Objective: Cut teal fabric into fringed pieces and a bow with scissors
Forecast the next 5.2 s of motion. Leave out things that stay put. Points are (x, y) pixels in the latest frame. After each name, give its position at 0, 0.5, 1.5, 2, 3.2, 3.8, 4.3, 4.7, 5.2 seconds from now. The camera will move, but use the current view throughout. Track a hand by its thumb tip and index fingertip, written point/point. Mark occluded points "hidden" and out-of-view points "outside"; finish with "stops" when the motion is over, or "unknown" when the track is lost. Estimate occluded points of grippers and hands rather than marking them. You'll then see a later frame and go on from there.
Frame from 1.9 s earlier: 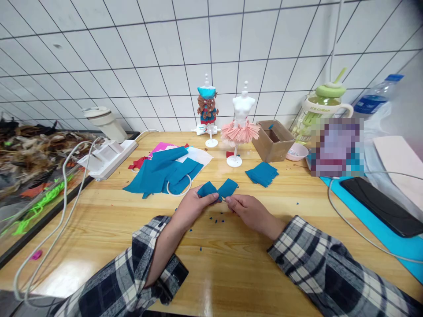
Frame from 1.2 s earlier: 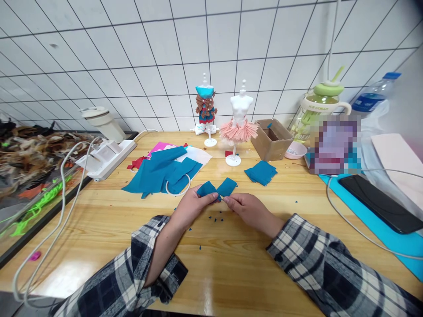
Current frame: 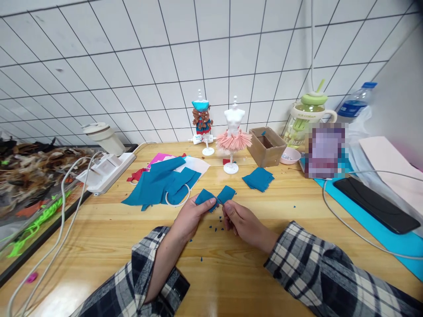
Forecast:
teal fabric strip with fringed edge: (206, 198) (205, 198) (206, 199) (207, 199) (206, 206) (202, 182) stops
black thread snips: (221, 205) (221, 207) (221, 205) (221, 205) (255, 188) (260, 189) stops
small teal fabric rectangle: (226, 194) (226, 194) (226, 194) (226, 194) (225, 195) (212, 186) stops
tiny teal fabric scraps: (215, 227) (215, 227) (215, 227) (215, 227) (215, 227) (215, 227) (214, 228) (219, 224) (223, 220)
left hand: (215, 200)/(216, 196) (216, 199)/(216, 195) (217, 201)/(217, 200) (217, 200)/(217, 199) (216, 208)/(219, 205) (210, 185)/(210, 186) stops
right hand: (225, 203)/(226, 220) (224, 204)/(225, 223) (224, 203)/(226, 221) (224, 204)/(226, 221) (249, 186)/(249, 186) (216, 225)/(213, 201) (187, 301)/(172, 259) (199, 261)/(188, 228) (257, 209)/(249, 190)

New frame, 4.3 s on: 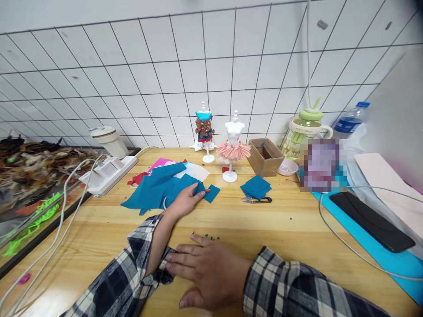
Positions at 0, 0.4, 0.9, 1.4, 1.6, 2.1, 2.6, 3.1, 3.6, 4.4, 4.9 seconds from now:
tiny teal fabric scraps: (211, 237) (215, 233) (220, 229) (217, 230) (214, 231) (213, 230) (218, 226) (216, 230) stops
right hand: (179, 312)/(166, 267) (194, 271)/(185, 236) (254, 220)/(246, 200) (215, 253)/(216, 224) (217, 251)/(211, 227) (214, 233)/(212, 230) (222, 223)/(221, 228) (266, 149)/(263, 150) (267, 153)/(270, 155) (218, 234)/(213, 233) (216, 229)/(215, 232)

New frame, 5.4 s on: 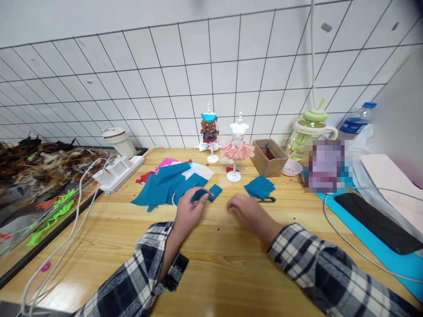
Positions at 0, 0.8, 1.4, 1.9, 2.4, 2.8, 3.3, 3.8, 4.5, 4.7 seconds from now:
teal fabric strip with fringed edge: (200, 195) (202, 191) (202, 191) (205, 196) (215, 207) (223, 207) (227, 212) (229, 213) (233, 216) (235, 239)
left hand: (208, 194)/(210, 194) (210, 192)/(210, 197) (210, 192)/(211, 196) (214, 198)/(213, 196) (221, 212)/(223, 189) (225, 213)/(223, 197) (226, 213)/(225, 214) (225, 213)/(229, 215) (225, 215)/(224, 215) (227, 216)/(226, 204)
right hand: (231, 206)/(229, 211) (246, 180)/(246, 182) (224, 223)/(221, 225) (265, 153)/(263, 143) (227, 212)/(224, 203) (230, 210)/(229, 211) (230, 212)/(228, 217) (231, 210)/(228, 210) (237, 216)/(235, 208) (236, 214)/(235, 215)

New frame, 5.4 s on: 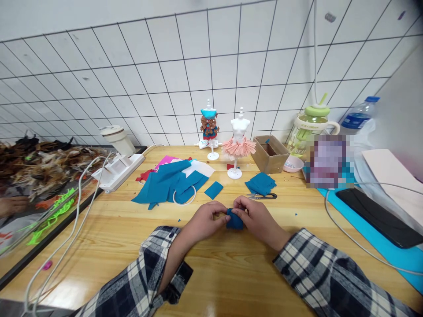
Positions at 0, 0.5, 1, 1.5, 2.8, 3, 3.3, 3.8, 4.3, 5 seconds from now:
teal fabric strip with fringed edge: (234, 220) (227, 207) (226, 208) stops
left hand: (232, 217)/(232, 218) (229, 211)/(219, 215) (230, 216)/(224, 218) (232, 218)/(226, 219) (225, 216)/(227, 221) stops
right hand: (234, 209)/(236, 212) (229, 212)/(232, 206) (226, 217)/(227, 214) (231, 213)/(230, 216) (231, 212)/(228, 213) (229, 214)/(228, 214) (231, 213)/(228, 214) stops

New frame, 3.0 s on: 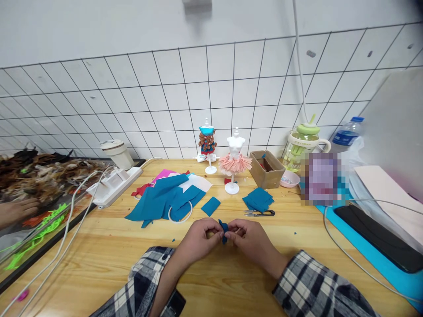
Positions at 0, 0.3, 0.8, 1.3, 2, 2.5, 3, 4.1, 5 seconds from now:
teal fabric strip with fringed edge: (224, 232) (224, 229) (223, 229) (225, 228) (226, 230) (229, 226) (229, 225) (230, 227) (236, 213)
left hand: (221, 235)/(224, 240) (221, 234)/(224, 238) (224, 235)/(225, 239) (223, 237)/(227, 242) (222, 235)/(224, 242) (210, 212)/(217, 211) (222, 223)/(220, 218) (218, 223)/(217, 222) (213, 211)/(209, 213)
right hand: (227, 235)/(226, 235) (229, 233)/(226, 234) (231, 232)/(226, 233) (230, 235)/(229, 235) (230, 232)/(227, 233) (240, 220)/(241, 223) (240, 217)/(239, 219) (242, 221)/(243, 224) (263, 206)/(261, 205)

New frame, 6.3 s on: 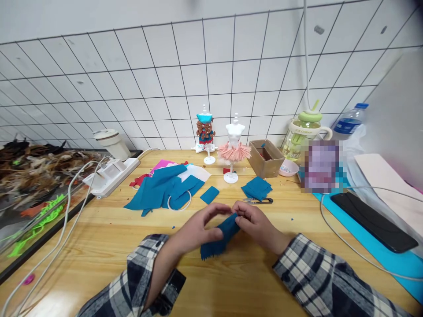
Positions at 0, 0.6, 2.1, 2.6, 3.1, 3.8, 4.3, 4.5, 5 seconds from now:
teal fabric strip with fringed edge: (221, 236) (211, 217) hidden (213, 222) stops
black thread snips: (260, 201) (255, 201) (227, 222) stops
left hand: (224, 232)/(230, 209) (216, 208)/(216, 203) unknown
right hand: (235, 222)/(236, 221) (258, 201)/(258, 204) (226, 226)/(230, 239) (224, 229)/(229, 240) (224, 229)/(226, 239) (224, 230)/(225, 239) (229, 224)/(228, 236) stops

